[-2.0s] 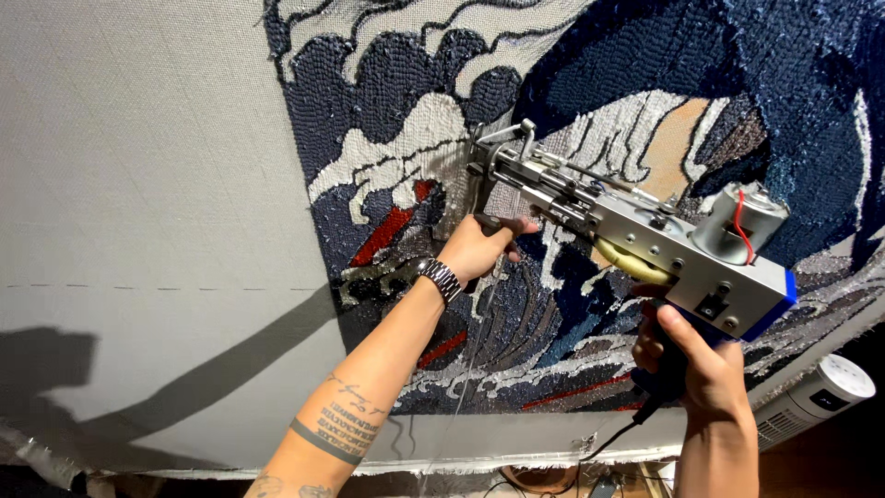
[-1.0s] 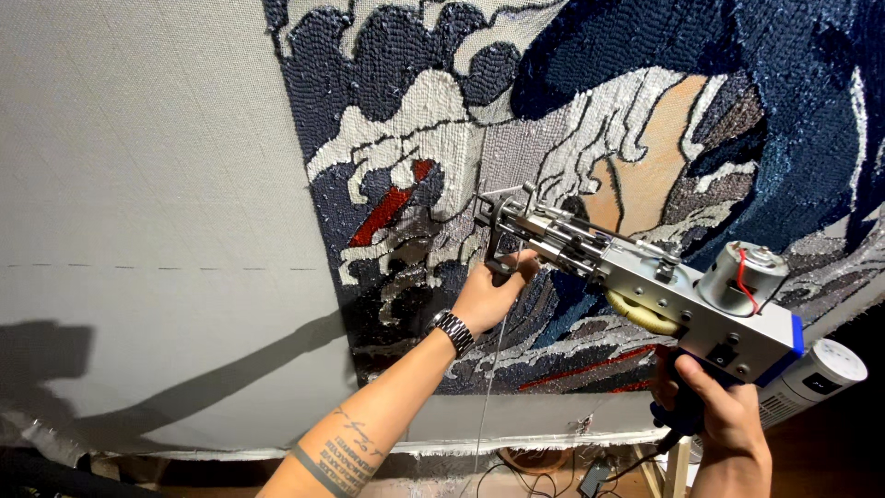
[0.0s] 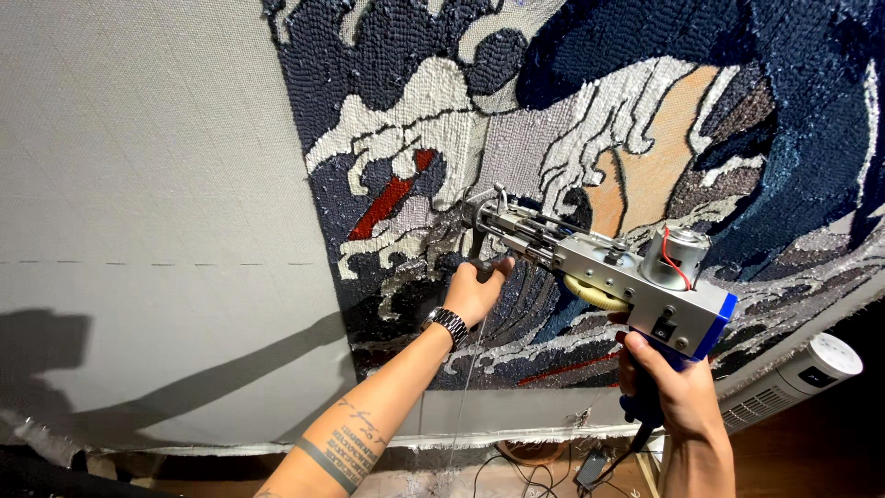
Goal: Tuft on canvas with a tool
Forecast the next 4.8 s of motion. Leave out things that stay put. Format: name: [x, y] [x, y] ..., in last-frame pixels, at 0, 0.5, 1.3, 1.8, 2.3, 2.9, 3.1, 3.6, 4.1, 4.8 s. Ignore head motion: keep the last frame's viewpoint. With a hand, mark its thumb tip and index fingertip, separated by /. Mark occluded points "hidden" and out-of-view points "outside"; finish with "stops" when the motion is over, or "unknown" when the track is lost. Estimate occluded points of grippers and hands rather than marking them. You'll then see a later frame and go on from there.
silver and blue tufting gun: [606, 274] [578, 264] [587, 259] [593, 262] [595, 261] [601, 261] [609, 264] [613, 269] stops
left hand: [513, 260]/[493, 292] [497, 248]/[492, 244] [496, 250]/[492, 242] [497, 253]/[493, 244] [497, 253]/[493, 244] [500, 257]/[497, 247] [507, 257]/[501, 259] [510, 259]/[500, 243] [513, 261]/[504, 243] [515, 259]/[509, 248]
right hand: [630, 337]/[634, 341] [589, 327]/[598, 338] [603, 323]/[594, 332] [611, 321]/[599, 326] [615, 320]/[600, 318] [621, 320]/[602, 322] [629, 323]/[619, 324] [634, 332]/[621, 328] [639, 335]/[623, 333] [640, 335]/[634, 337]

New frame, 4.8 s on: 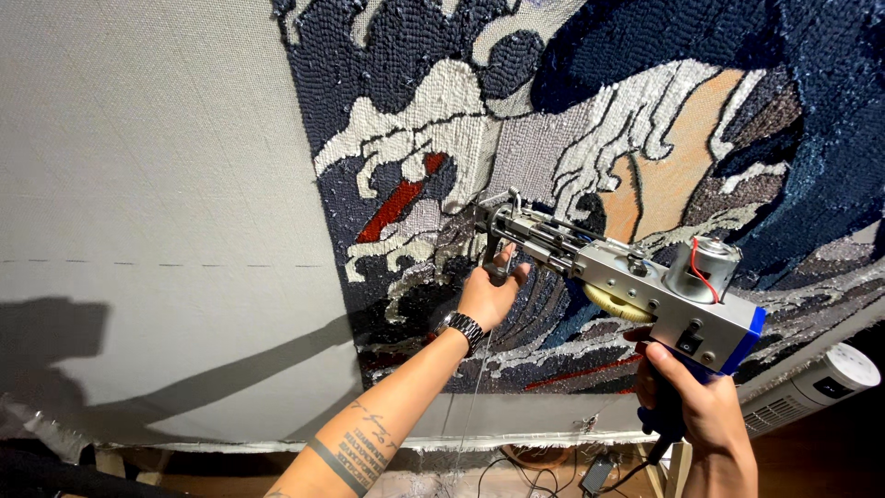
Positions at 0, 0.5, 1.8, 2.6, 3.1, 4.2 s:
silver and blue tufting gun: [631, 282] [606, 271] [610, 271] [621, 249] [632, 229] [665, 217]
left hand: [524, 266]/[518, 254] [513, 255]/[506, 244] [507, 248]/[500, 283] [511, 229]/[507, 233] [514, 210]/[517, 211] [527, 200]/[541, 202]
right hand: [653, 348]/[647, 349] [621, 338]/[626, 354] [626, 337]/[622, 346] [637, 319]/[624, 319] [646, 304]/[626, 310] [681, 296]/[651, 275]

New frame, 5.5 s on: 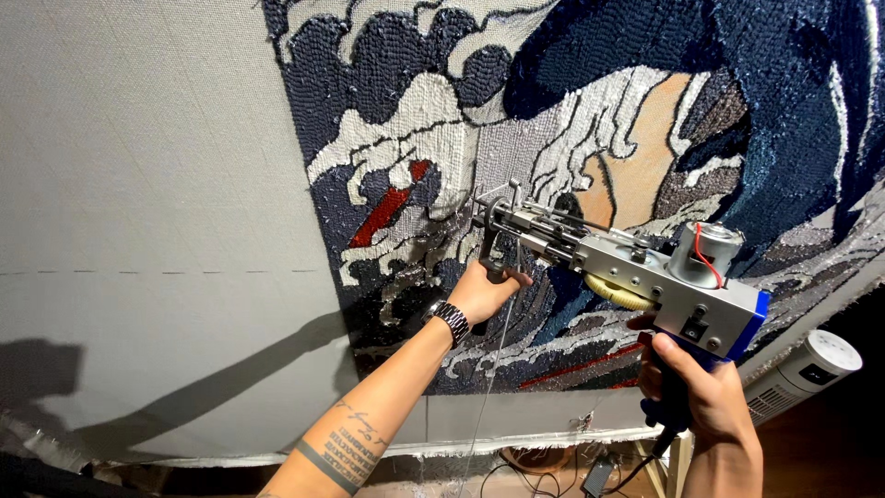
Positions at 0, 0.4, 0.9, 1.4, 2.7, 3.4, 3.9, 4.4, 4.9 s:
silver and blue tufting gun: [629, 270] [614, 276] [606, 273] [581, 265] [584, 266] [585, 267] [598, 274] [602, 278] [604, 279]
left hand: [521, 278]/[531, 284] [527, 278]/[509, 291] [523, 275]/[506, 258] [509, 262]/[492, 244] [510, 267]/[485, 247] [508, 267]/[485, 249] [517, 272]/[489, 244] [521, 275]/[492, 242] [523, 276]/[494, 243]
right hand: [659, 339]/[641, 323] [644, 343]/[626, 333] [630, 334]/[635, 353] [600, 323]/[612, 346] [599, 324]/[596, 331] [601, 325]/[595, 333] [618, 334]/[617, 338] [621, 339]/[617, 343] [620, 340]/[622, 352]

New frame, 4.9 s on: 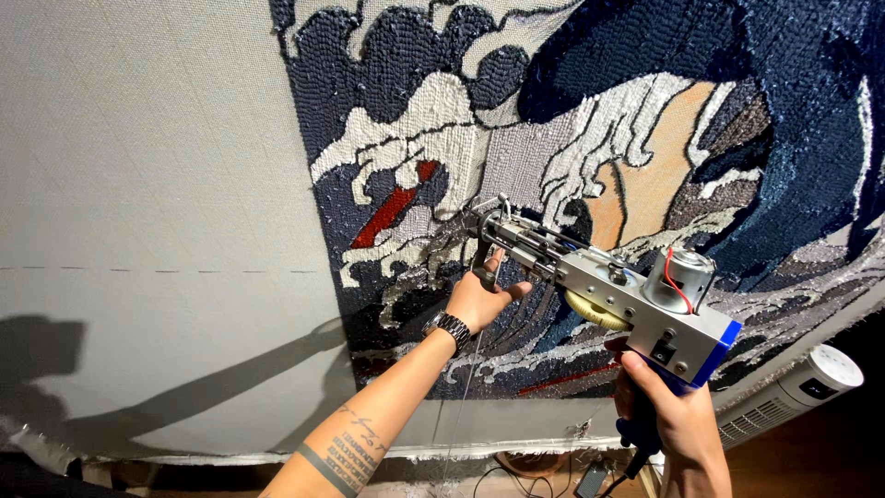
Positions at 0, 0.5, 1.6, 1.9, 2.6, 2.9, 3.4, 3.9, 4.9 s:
silver and blue tufting gun: [611, 292] [586, 279] [596, 276] [599, 268] [613, 247] [622, 234] [635, 212] [655, 230] [658, 286]
left hand: [527, 284]/[498, 248] [512, 272]/[492, 242] [517, 270]/[486, 246] [519, 258]/[493, 237] [526, 237]/[499, 217] [532, 223]/[502, 200] [541, 205]/[509, 181] [517, 219]/[539, 214] [529, 294]/[535, 304]
right hand: [626, 357]/[627, 369] [601, 343]/[605, 350] [611, 341]/[600, 346] [616, 331]/[596, 334] [630, 315]/[615, 314] [640, 301]/[620, 304] [655, 283]/[635, 286] [681, 307]/[666, 276] [692, 370]/[688, 353]

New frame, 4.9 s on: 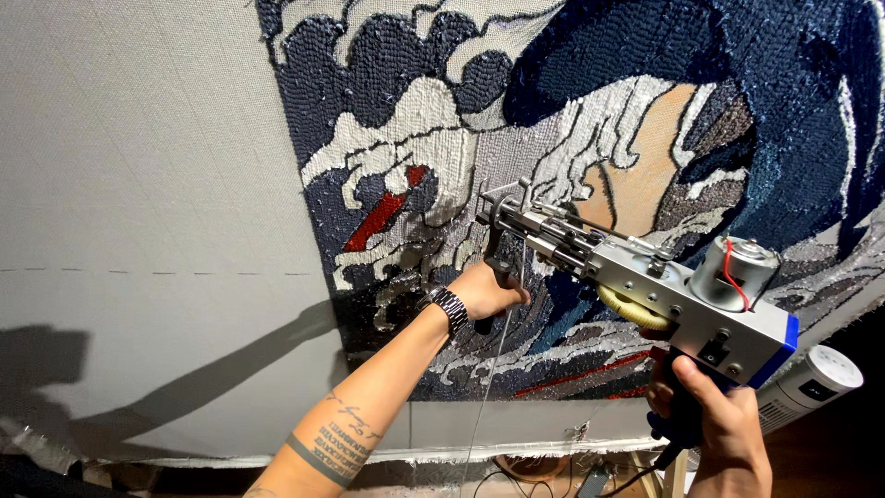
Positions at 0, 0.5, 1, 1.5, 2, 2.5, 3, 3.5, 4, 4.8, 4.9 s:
silver and blue tufting gun: [647, 284] [618, 290] [600, 283] [573, 275] [578, 278] [581, 276] [589, 276] [599, 266] [598, 262] [605, 244] [605, 244]
left hand: [522, 294]/[527, 304] [515, 311]/[514, 318] [513, 303]/[497, 316] [499, 270]/[487, 253] [483, 267]/[485, 246] [476, 275]/[481, 244] [481, 277]/[481, 245] [485, 261]/[488, 231] [488, 259]/[491, 231] [484, 242]/[492, 216] [485, 243]/[492, 218]
right hand: [680, 365]/[677, 350] [649, 364]/[647, 356] [628, 350]/[621, 342] [587, 337]/[599, 360] [592, 340]/[582, 347] [597, 338]/[588, 344] [607, 338]/[594, 340] [617, 329]/[607, 332] [619, 329]/[604, 323] [622, 313]/[606, 315] [622, 312]/[601, 303]

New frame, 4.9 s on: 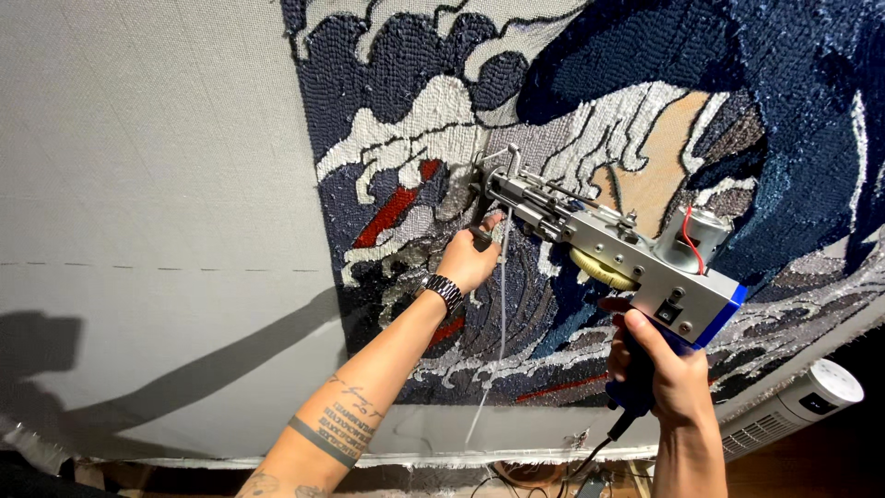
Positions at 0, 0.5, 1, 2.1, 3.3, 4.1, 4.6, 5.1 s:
silver and blue tufting gun: [615, 248] [616, 245] [622, 226] [665, 239] [629, 287] [619, 290] [598, 281] [586, 283]
left hand: [495, 243]/[502, 218] [495, 239]/[499, 214] [497, 221]/[506, 198] [540, 237]/[542, 242] [508, 285]/[514, 250] [507, 291]/[510, 251] [495, 280]/[506, 253] [490, 274]/[504, 290]
right hand: [631, 314]/[610, 306] [633, 312]/[617, 313] [643, 295]/[624, 301] [696, 318]/[657, 298] [659, 355]/[642, 342] [646, 358]/[639, 358] [616, 344]/[620, 351] [596, 352]/[609, 361]

